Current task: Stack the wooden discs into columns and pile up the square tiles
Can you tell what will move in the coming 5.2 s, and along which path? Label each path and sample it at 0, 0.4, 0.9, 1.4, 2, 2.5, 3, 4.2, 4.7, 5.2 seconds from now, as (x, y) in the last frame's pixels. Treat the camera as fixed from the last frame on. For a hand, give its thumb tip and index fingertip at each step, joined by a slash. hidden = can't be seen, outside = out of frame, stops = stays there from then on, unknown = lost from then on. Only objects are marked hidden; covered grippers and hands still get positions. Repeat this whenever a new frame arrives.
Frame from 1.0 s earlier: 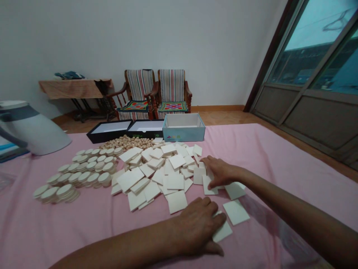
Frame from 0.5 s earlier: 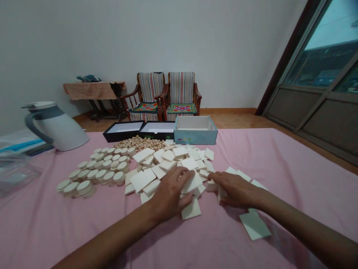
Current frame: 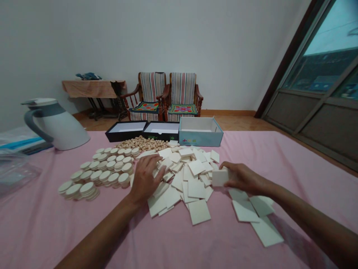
square wooden tile: (220, 178) (167, 152) hidden hidden hidden hidden hidden hidden hidden hidden
square wooden tile: (245, 210) (245, 210) (245, 210) (245, 210) (241, 196) (163, 162) hidden hidden hidden hidden
square wooden tile: hidden hidden (239, 176) (242, 175) (241, 164) (180, 158) hidden hidden hidden hidden
left hand: (164, 166)/(163, 159) (151, 160)/(152, 154) (160, 164)/(159, 160) (225, 208)/(226, 193) (241, 205)/(240, 192) (166, 168)/(164, 152) (172, 142)/(171, 141) (182, 146)/(176, 149) (184, 153)/(179, 150) (175, 145)/(172, 143)
right hand: (225, 184)/(221, 175) (168, 160)/(171, 151) (215, 158)/(213, 157) (242, 186)/(239, 168) (238, 170)/(242, 165) (177, 167)/(180, 154) (202, 158)/(201, 156) (209, 164)/(206, 165) stops

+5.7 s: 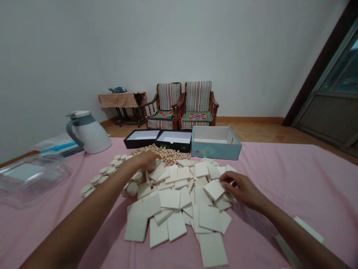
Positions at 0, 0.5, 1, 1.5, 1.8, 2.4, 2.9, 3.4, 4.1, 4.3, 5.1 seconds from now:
left hand: (150, 169)/(161, 161) (154, 168)/(167, 164) (157, 168)/(168, 164) (160, 164)/(166, 158) (165, 162)/(166, 156) (174, 181)/(186, 180) (192, 166)/(193, 161) (186, 212)/(193, 205) (176, 210)/(180, 194) (176, 207)/(179, 190) (173, 198)/(177, 185)
right hand: (224, 184)/(221, 184) (224, 184)/(221, 185) (224, 184)/(221, 184) (223, 184)/(221, 184) (223, 184)/(221, 184) (224, 182)/(222, 184) (237, 174)/(234, 172) (225, 179)/(222, 168) (181, 184)/(182, 171) (188, 166)/(187, 158) (202, 172)/(204, 173)

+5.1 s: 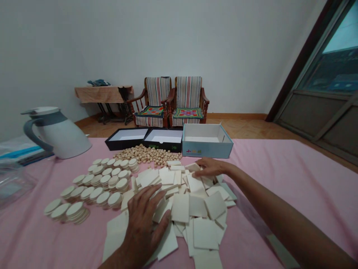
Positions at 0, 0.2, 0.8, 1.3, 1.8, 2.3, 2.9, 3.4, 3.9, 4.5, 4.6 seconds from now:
left hand: (162, 209)/(167, 194) (165, 214)/(170, 198) (167, 163)/(170, 164) (168, 170)/(178, 170) (178, 186)/(193, 188) (177, 171)/(182, 169) (180, 170)/(188, 167) (183, 174)/(191, 173) (188, 198)/(195, 194) (166, 224)/(177, 216) (166, 227)/(178, 219)
right hand: (194, 175)/(196, 175) (209, 188)/(206, 187) (186, 168)/(182, 163) (189, 174)/(183, 168) (221, 188)/(208, 187) (210, 169)/(204, 168) (230, 189)/(217, 169) (230, 183)/(221, 172) (210, 166)/(215, 165) (210, 173)/(216, 171) (206, 175)/(214, 171)

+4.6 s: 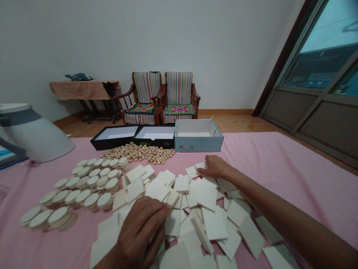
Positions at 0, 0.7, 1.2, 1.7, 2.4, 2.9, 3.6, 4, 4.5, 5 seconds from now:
square wooden tile: (200, 167) (178, 158) (179, 160) (179, 160) (179, 160) (179, 160) hidden hidden hidden hidden
square wooden tile: (192, 173) (192, 173) (192, 173) (190, 171) (191, 172) (184, 166) (176, 158) (177, 159) hidden hidden
square wooden tile: (182, 183) (182, 183) (182, 183) (182, 183) (182, 183) (182, 183) (182, 183) (179, 183) (179, 158) (176, 158)
left hand: (160, 222)/(172, 212) (165, 231)/(172, 221) (156, 217)/(166, 207) (153, 203)/(158, 194) (163, 208)/(169, 197) (162, 208)/(170, 197) (158, 206)/(163, 195) stops
right hand: (199, 169)/(206, 165) (179, 168)/(177, 155) (186, 174)/(193, 164) (188, 177)/(192, 163) (196, 173)/(195, 161) unknown

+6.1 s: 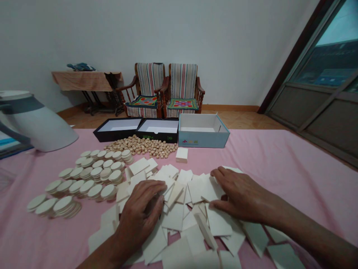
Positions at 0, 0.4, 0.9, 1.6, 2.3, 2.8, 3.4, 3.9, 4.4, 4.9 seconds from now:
square wooden tile: (211, 189) (203, 166) (179, 150) (181, 152) hidden hidden hidden hidden hidden hidden
square wooden tile: (197, 191) (197, 191) (197, 191) (197, 192) (180, 148) (179, 151) (180, 151) (180, 151) (182, 151) (183, 151)
square wooden tile: hidden hidden hidden hidden (207, 185) (207, 185) (207, 185) (207, 185) (207, 182) (198, 154)
left hand: (160, 198)/(166, 189) (160, 198)/(166, 189) (159, 199)/(166, 191) (160, 199)/(167, 190) (160, 199)/(166, 191) (160, 199)/(167, 191) (160, 199)/(167, 191) (160, 199)/(166, 191) (161, 199)/(168, 190) (176, 158)/(182, 147)
right hand: (214, 203)/(213, 184) (204, 179)/(202, 166) (180, 158)/(183, 147) (204, 204)/(195, 190) (180, 156)/(183, 147) (179, 162)/(180, 147) (182, 163)/(178, 146) (182, 163)/(178, 144) (205, 195)/(208, 180) (197, 163)/(194, 150)

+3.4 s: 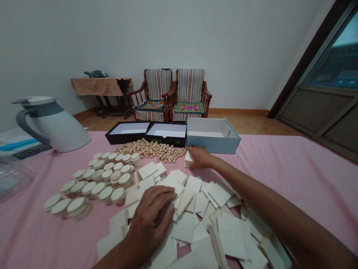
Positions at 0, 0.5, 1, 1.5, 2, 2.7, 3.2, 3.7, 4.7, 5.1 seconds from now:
square wooden tile: (220, 194) (220, 194) (220, 191) (207, 160) (207, 164) (207, 164) (207, 164) hidden hidden hidden
square wooden tile: hidden hidden hidden (217, 192) (217, 192) (220, 192) (207, 158) (203, 162) (204, 162) hidden
square wooden tile: hidden hidden hidden hidden hidden hidden (222, 183) (222, 183) (217, 169) (201, 160)
left hand: (170, 206)/(177, 198) (170, 206)/(177, 198) (172, 206)/(178, 197) (185, 163)/(192, 153) (193, 167)/(196, 153) (185, 164)/(188, 148) (181, 167)/(189, 155) (182, 168)/(191, 156) (182, 162)/(186, 149) (181, 158)/(183, 147)
right hand: (191, 169)/(187, 151) (191, 168)/(187, 149) (216, 204)/(219, 188) (207, 169)/(203, 155) (223, 191)/(210, 176) (231, 200)/(211, 180) (210, 168)/(204, 154) (208, 170)/(201, 157) (217, 179)/(213, 164) (202, 170)/(198, 152)

